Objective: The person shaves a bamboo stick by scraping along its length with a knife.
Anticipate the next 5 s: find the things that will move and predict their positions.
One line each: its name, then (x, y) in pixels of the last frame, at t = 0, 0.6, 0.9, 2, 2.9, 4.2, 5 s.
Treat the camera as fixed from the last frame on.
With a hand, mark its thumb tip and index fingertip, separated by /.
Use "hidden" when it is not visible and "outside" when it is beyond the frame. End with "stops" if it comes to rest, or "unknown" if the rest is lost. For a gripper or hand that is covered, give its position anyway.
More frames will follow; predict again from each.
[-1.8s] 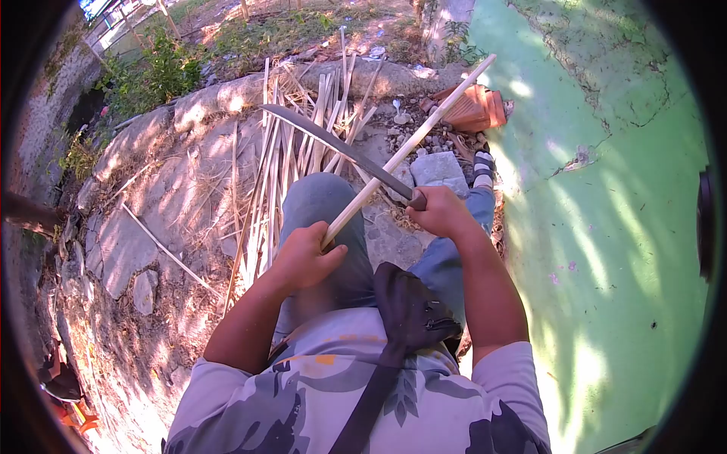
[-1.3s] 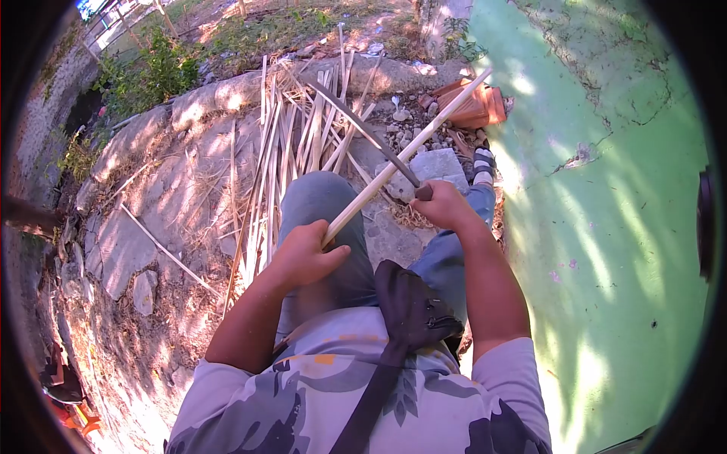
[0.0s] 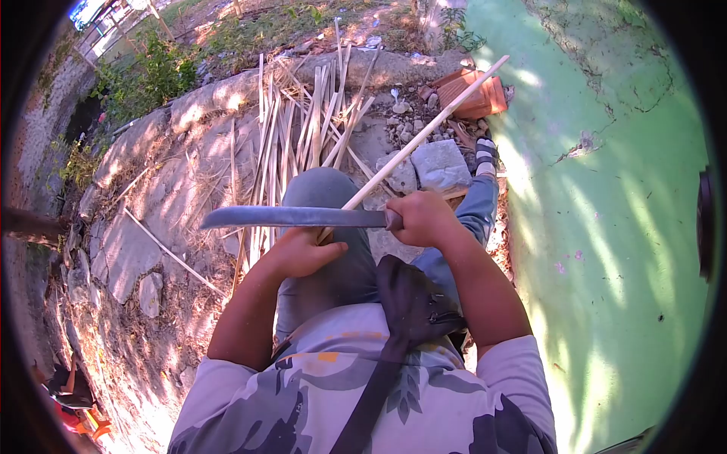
long-bladed knife: (312, 217) (322, 195) (330, 190) (322, 189) (330, 158) (313, 178) (315, 176)
long pale bamboo stick: (415, 142) (419, 137) (432, 118) (423, 136) (418, 131) (411, 127) (408, 127)
left hand: (346, 249)/(329, 243) (348, 244)/(336, 248) (353, 223)/(350, 236) (363, 247)/(345, 238) (358, 243)/(344, 237) (353, 240)/(342, 233) (353, 238)/(339, 232)
right hand: (393, 222)/(401, 214) (408, 224)/(413, 213) (414, 225)/(419, 213) (403, 219)/(405, 213) (405, 208)/(407, 202) (397, 213)/(398, 207) (397, 208)/(399, 199)

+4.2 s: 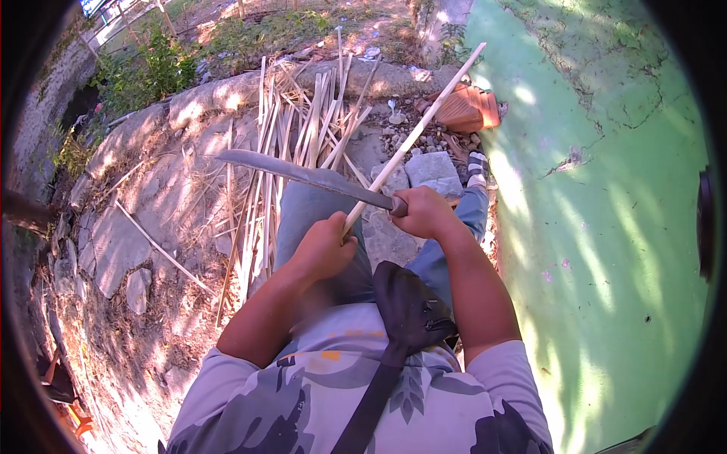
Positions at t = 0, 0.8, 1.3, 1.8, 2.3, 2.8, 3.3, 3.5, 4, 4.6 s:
long-bladed knife: (318, 178) (319, 176) (328, 183) (325, 170) (327, 163) (314, 196) (330, 188) (363, 142) (405, 112) (430, 119)
long pale bamboo stick: (415, 135) (412, 135) (417, 141) (408, 129) (411, 130) (419, 141) (423, 137) (421, 140) (425, 143) (428, 148)
right hand: (397, 215)/(397, 211) (397, 211)/(399, 203) (404, 216)/(405, 206) (403, 205)/(403, 199) (404, 211)/(404, 205) (396, 222)/(401, 216) (411, 221)/(413, 212) (426, 197)/(428, 191) (441, 182)/(442, 175) (453, 195)/(459, 189)

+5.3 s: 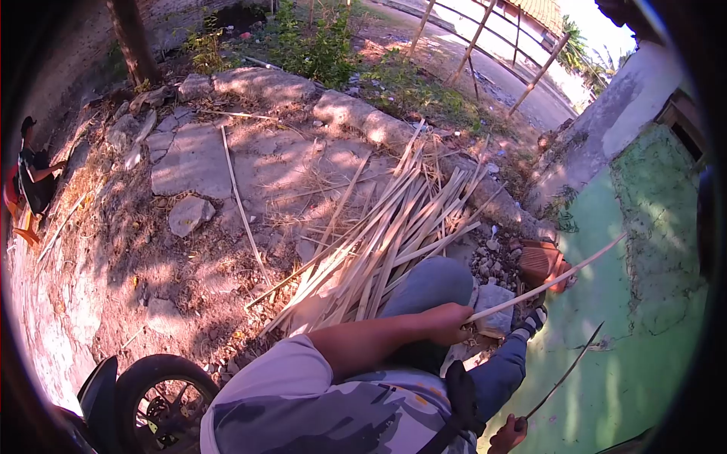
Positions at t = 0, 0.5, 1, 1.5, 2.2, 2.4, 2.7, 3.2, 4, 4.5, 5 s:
long-bladed knife: (561, 381) (600, 352) (552, 258) (537, 251) (499, 272) (493, 276) (486, 273) (498, 276) (480, 270) (485, 270) (493, 265)
long pale bamboo stick: (548, 285) (554, 278) (540, 258) (548, 257) (547, 257) (545, 258) (541, 261) (549, 271) (535, 260) (535, 262) (530, 276)
left hand: (468, 335)/(467, 323) (478, 334)/(474, 324) (472, 325)/(460, 316) (484, 326)/(474, 319) (478, 319)/(464, 310) (476, 319)/(461, 307) (468, 319)/(456, 304) (483, 327)/(473, 315) (469, 313)/(457, 301) stops
right hand: (512, 414)/(510, 425) (544, 397)/(547, 407) (539, 312)/(546, 322) (527, 310)/(531, 312) (513, 319)/(521, 316) (510, 320)/(516, 317) (502, 318)/(507, 316) (507, 325)/(513, 322) (494, 320)/(501, 315) stops

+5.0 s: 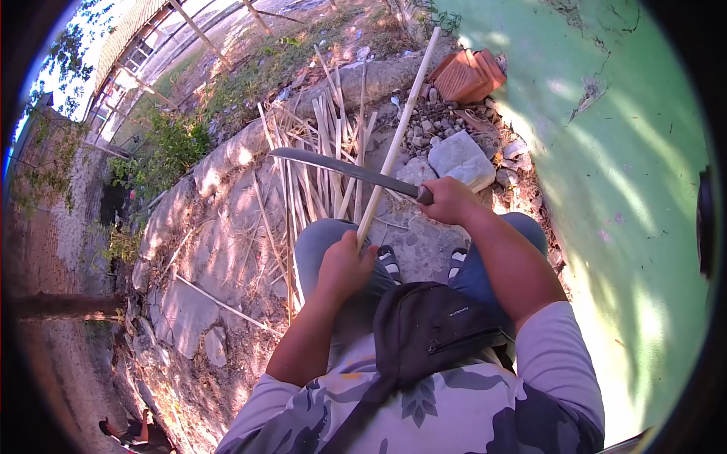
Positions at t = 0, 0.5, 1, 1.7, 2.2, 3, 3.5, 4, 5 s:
long-bladed knife: (356, 171) (359, 158) (363, 151) (347, 204) (345, 201) (366, 145) (346, 186) (357, 161) (367, 113)
long pale bamboo stick: (399, 136) (403, 145) (400, 145) (399, 145) (398, 142) (408, 145) (407, 142) (407, 146) (402, 162)
left hand: (374, 248)/(356, 248) (372, 251)/(354, 251) (370, 252)/(353, 250) (372, 250)/(353, 252) (371, 248)/(354, 249) (372, 253)/(353, 252) (369, 252)/(352, 251) (368, 250)/(353, 252) (345, 271)/(349, 274)
right hand: (422, 207)/(423, 199) (418, 205)/(421, 199) (415, 201)/(420, 196) (419, 210)/(416, 202) (417, 208)/(418, 201) (415, 197)/(420, 192) (414, 213)/(419, 207) (417, 202)/(420, 194) (419, 177)/(427, 174)

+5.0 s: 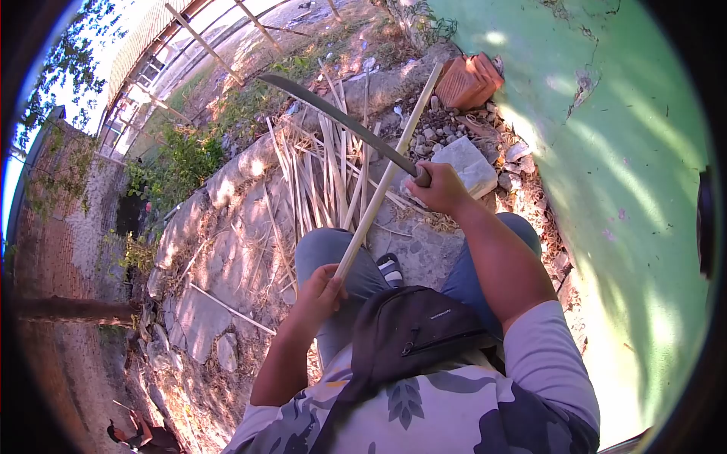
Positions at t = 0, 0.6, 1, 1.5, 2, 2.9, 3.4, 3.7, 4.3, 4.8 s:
long-bladed knife: (354, 126) (347, 145) (333, 180) (328, 201) (336, 210) (331, 214) (345, 176) (337, 196) (338, 157) (400, 107)
long pale bamboo stick: (391, 170) (382, 167) (381, 164) (367, 159) (350, 166) (353, 170) (371, 166) (367, 168) (394, 168) (395, 194)
left hand: (338, 275)/(343, 279) (332, 288)/(341, 286) (334, 281)/(347, 280) (335, 273)/(345, 271) (344, 269)/(342, 267) (353, 272)/(344, 267) (358, 276)/(347, 271) (355, 275)/(347, 270) (366, 279)/(353, 270) (345, 334)/(349, 323)
right hand: (407, 184)/(416, 181) (413, 193)/(420, 182) (413, 203)/(416, 191) (402, 211)/(407, 202) (400, 216)/(403, 208) (398, 223)/(399, 218) (402, 212)/(411, 206) (402, 219)/(406, 212) (382, 225)/(384, 221) (406, 183)/(405, 181)

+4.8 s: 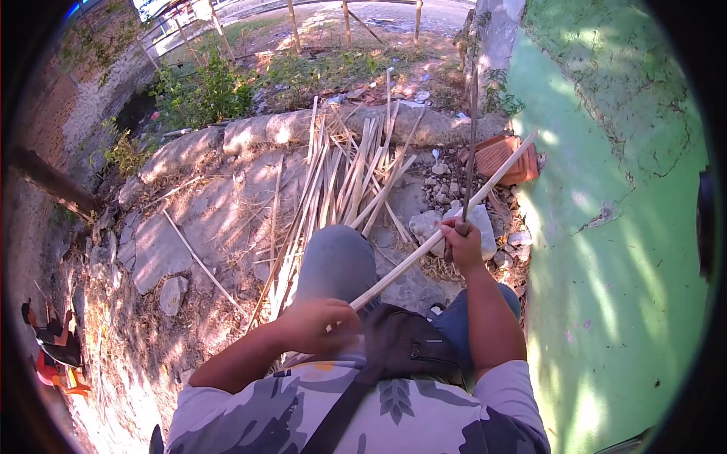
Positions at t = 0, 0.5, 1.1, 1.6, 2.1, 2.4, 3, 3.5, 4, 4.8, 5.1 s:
long pale bamboo stick: (441, 234) (420, 252) (419, 251) (421, 250) (421, 250) (421, 251) (421, 250) (417, 251) (419, 254) (414, 264) (414, 263)
left hand: (353, 336)/(357, 327) (356, 369)/(367, 362) (364, 380)/(380, 363) (362, 383)/(379, 371) (378, 376)/(397, 368) (373, 375)/(391, 369) (373, 376)/(389, 363) (329, 378)/(342, 368) (284, 383)/(293, 362) (291, 407)/(299, 358) (273, 401)/(280, 355)
right hand: (443, 227)/(442, 225) (449, 225)/(450, 223) (449, 225)/(450, 224) (450, 225)/(450, 223) (449, 225)/(449, 224) (450, 225)/(450, 224) (450, 225)/(450, 224) (448, 224)/(449, 223) (450, 227)/(451, 226) (455, 232)/(456, 232) (455, 231)/(456, 231)

